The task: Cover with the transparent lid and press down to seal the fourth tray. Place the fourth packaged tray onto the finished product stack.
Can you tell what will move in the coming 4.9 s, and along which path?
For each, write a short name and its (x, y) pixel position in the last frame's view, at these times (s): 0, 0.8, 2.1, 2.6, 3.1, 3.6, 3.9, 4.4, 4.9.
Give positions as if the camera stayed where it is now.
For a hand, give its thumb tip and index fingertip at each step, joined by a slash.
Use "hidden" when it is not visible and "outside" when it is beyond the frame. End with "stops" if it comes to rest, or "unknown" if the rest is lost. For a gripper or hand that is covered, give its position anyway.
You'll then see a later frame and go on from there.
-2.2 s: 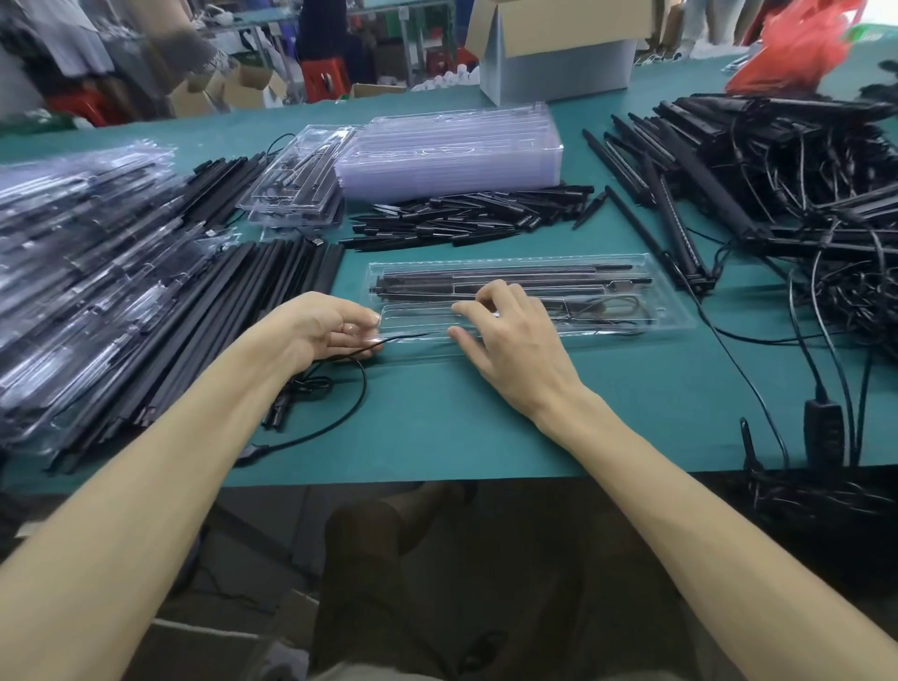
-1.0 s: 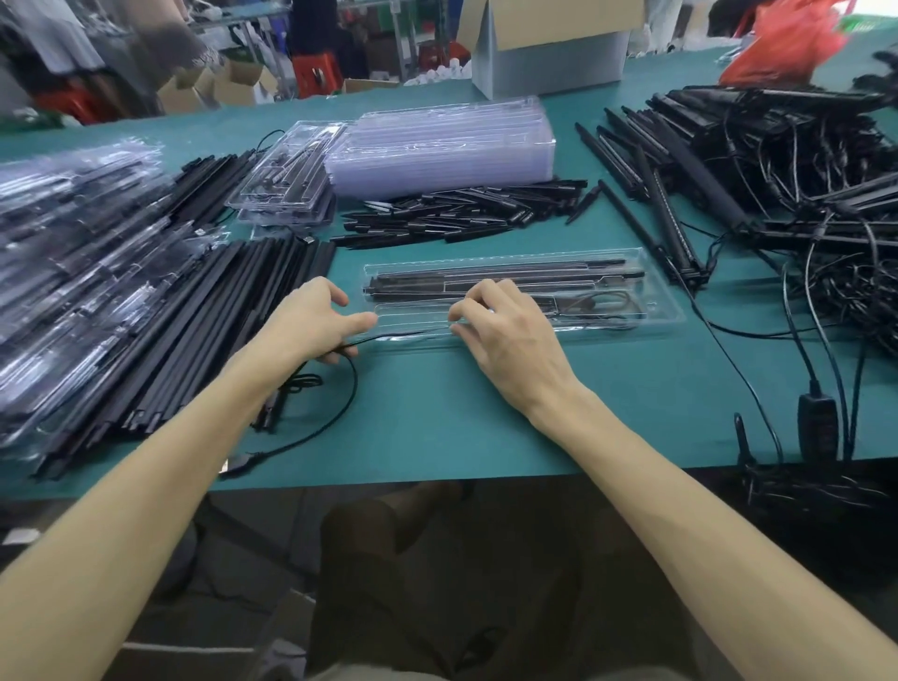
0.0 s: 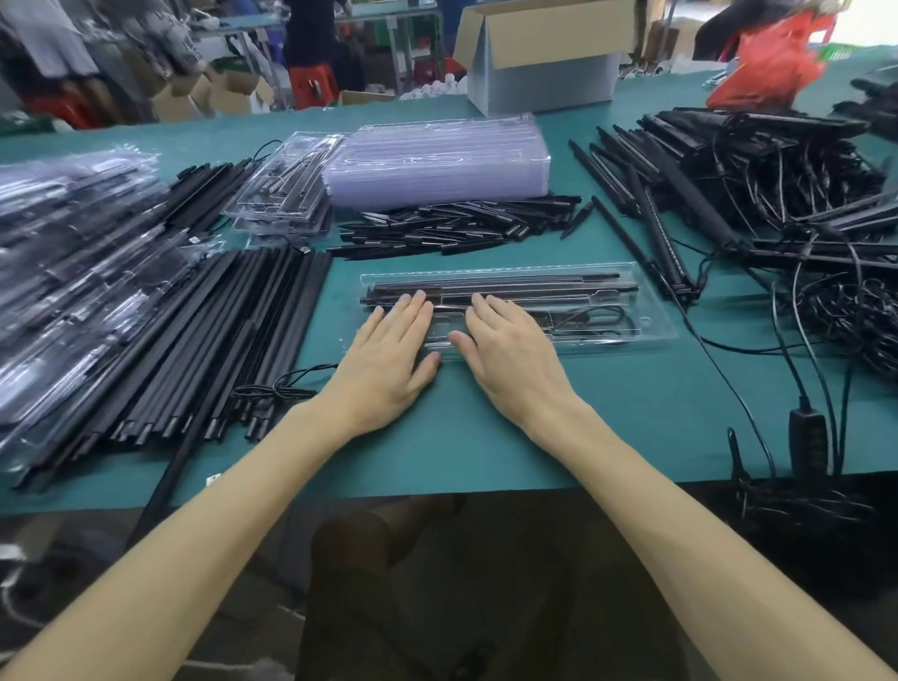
clear plastic tray packed with black rods and cable: (508, 309) (504, 308) (497, 302) (481, 298) (444, 332) (469, 264) (416, 174) (289, 83) (279, 170)
left hand: (433, 351)/(425, 297) (426, 349)/(435, 302) (453, 351)/(446, 351) (380, 272)/(391, 271) (336, 218)/(355, 233) (387, 285)/(404, 282) (392, 301)/(408, 294) (392, 298)/(410, 293) (392, 296)/(404, 281)
right hand: (454, 331)/(471, 304) (453, 341)/(464, 307) (513, 331)/(496, 295) (444, 335)/(452, 321) (498, 358)/(501, 374) (508, 303)/(488, 320) (457, 202)/(446, 232) (296, 111)/(313, 144) (268, 198)/(281, 219)

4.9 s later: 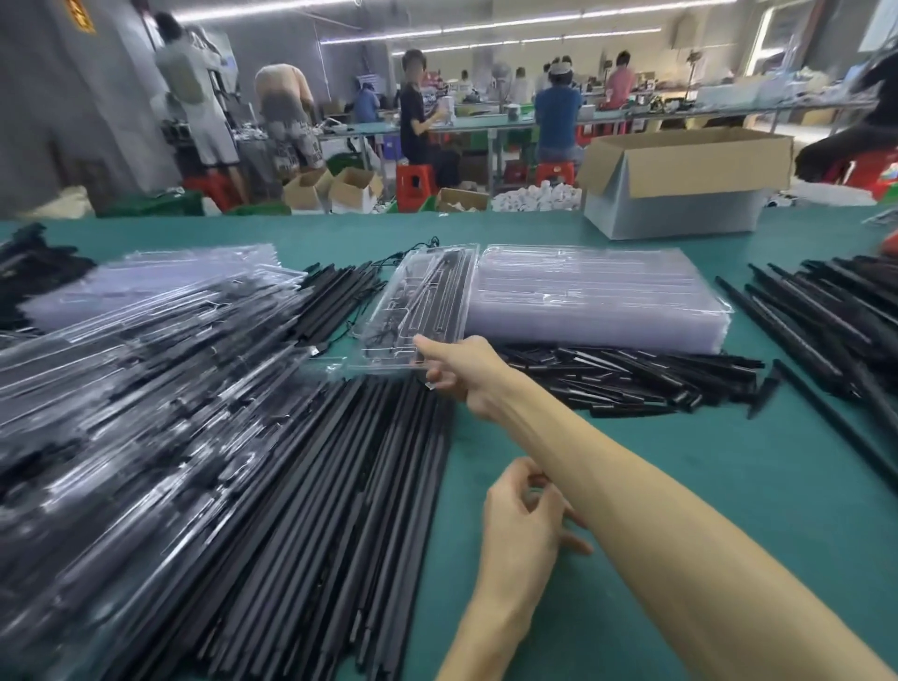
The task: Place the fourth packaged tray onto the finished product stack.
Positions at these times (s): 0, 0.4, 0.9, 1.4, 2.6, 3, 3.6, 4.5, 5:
transparent plastic clamshell tray: hidden hidden hidden (596, 266) (566, 210) (577, 194) (598, 263) (598, 212) (609, 260)
left hand: (555, 491)/(571, 473) (574, 490)/(588, 471) (560, 498)/(578, 484) (561, 494)/(575, 489) (558, 499)/(578, 495) (557, 500)/(578, 499) (552, 452)/(596, 444) (624, 293)/(615, 271) (615, 281)/(608, 298)
right hand: (414, 339)/(418, 357) (418, 328)/(414, 344) (449, 346)/(466, 334) (602, 311)/(607, 311) (648, 225)/(644, 243) (661, 201)/(651, 219) (644, 303)/(618, 301) (659, 185)/(645, 192) (705, 252)/(684, 248)

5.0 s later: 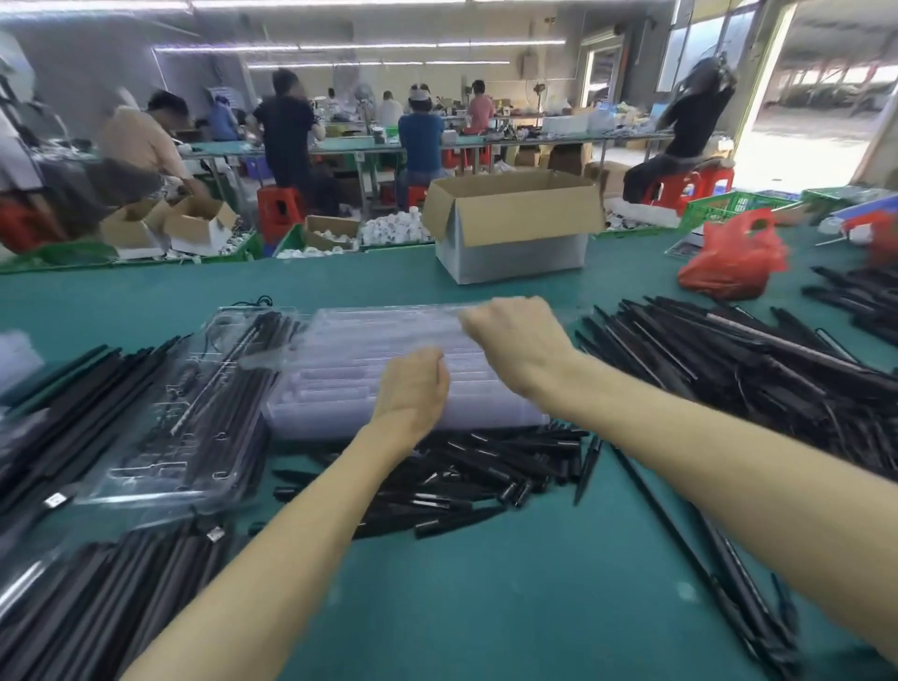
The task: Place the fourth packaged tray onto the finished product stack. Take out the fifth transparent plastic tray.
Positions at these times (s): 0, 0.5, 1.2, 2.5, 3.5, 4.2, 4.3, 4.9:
transparent plastic clamshell tray: (421, 344) (452, 564) outside outside stops
long black rod: hidden hidden hidden hidden hidden (452, 663) (455, 678) outside
left hand: (437, 359)/(434, 377) outside outside/(491, 669) (197, 670)/(184, 637) (171, 655)/(174, 621) (392, 676)/(386, 647) outside/(383, 664) outside
right hand: (509, 336)/(486, 337) (578, 634)/(531, 556) outside outside/(576, 649) outside/(575, 658) outside outside outside

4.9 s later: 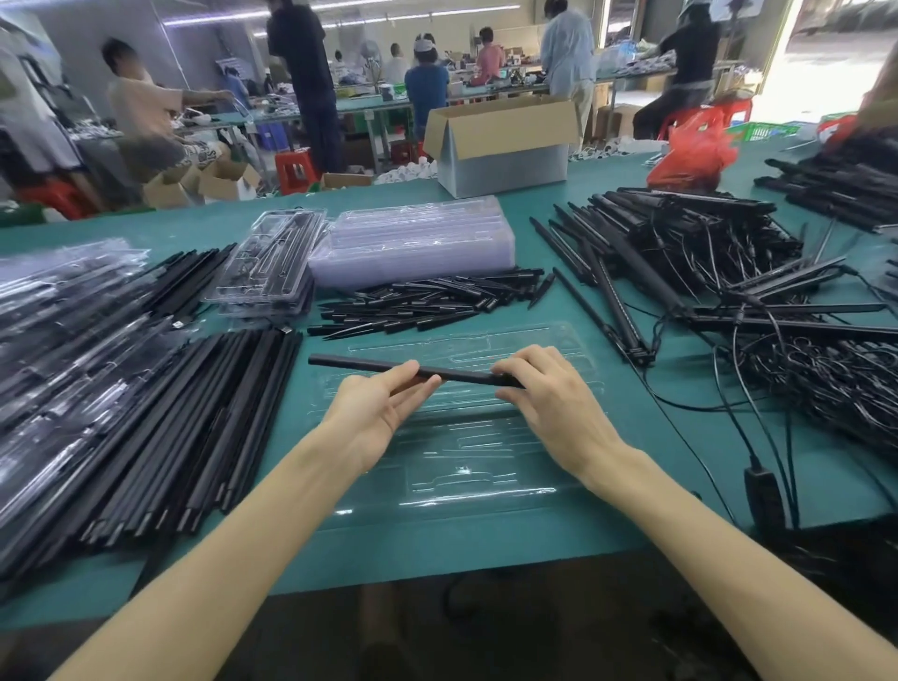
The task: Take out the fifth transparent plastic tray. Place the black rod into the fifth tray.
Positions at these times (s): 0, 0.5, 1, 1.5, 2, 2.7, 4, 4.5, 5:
long black rod: (435, 374) (460, 404) (456, 406) stops
short black pointed stake: hidden hidden hidden hidden hidden hidden (523, 386) (501, 433) (498, 437)
left hand: (420, 367)/(418, 371) (406, 390)/(412, 407) (441, 406)/(441, 400) stops
right hand: (504, 391)/(500, 369) (502, 392)/(492, 390) (504, 392)/(492, 394) (503, 393)/(488, 389) (505, 407)/(492, 393) (477, 308)/(484, 298) (496, 377)/(512, 384) (478, 426)/(478, 418) (497, 424)/(490, 424)

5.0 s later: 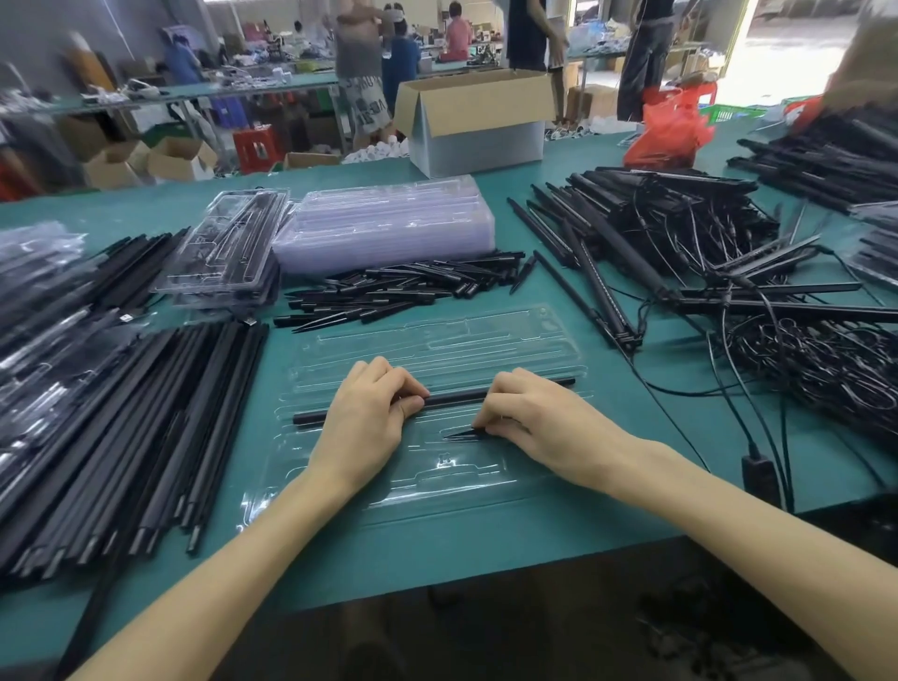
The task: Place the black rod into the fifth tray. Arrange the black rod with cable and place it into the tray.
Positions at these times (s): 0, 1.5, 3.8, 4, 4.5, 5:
black folding rod assembly with cable: hidden hidden hidden (606, 125) (449, 193) (426, 264)
left hand: (418, 396)/(421, 395) (514, 323)/(526, 317) unknown
right hand: (485, 420)/(477, 420) (583, 393)/(566, 384) unknown

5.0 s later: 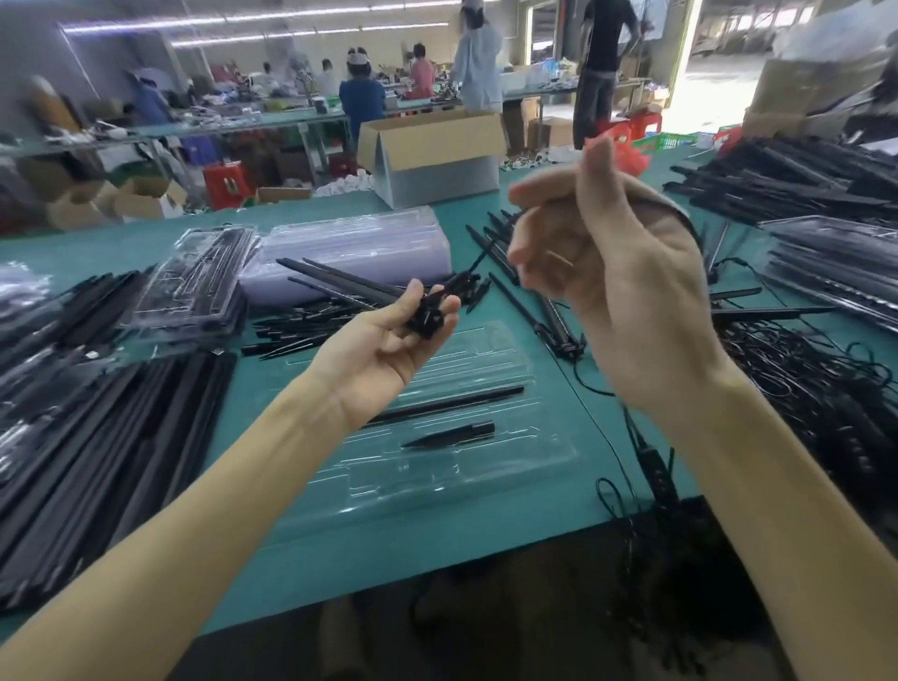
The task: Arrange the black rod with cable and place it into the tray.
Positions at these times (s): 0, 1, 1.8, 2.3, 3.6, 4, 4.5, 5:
black folding rod assembly with cable: (362, 292) (345, 267) (375, 311) (410, 396) (394, 409) (376, 391) (391, 387) (386, 415)
left hand: (426, 288)/(445, 298) (354, 343)/(364, 351) (362, 374)/(375, 382) (341, 475)/(321, 473) (271, 458)/(274, 415) (243, 440)/(264, 436) (233, 407)/(259, 422) (243, 443)/(253, 469)
right hand: (586, 172)/(518, 214) (401, 397)/(425, 428) (398, 416)/(393, 408) (439, 361)/(455, 376) (486, 377)/(470, 373) (480, 374)/(473, 373) (483, 360)/(481, 376) (480, 362)/(489, 398)

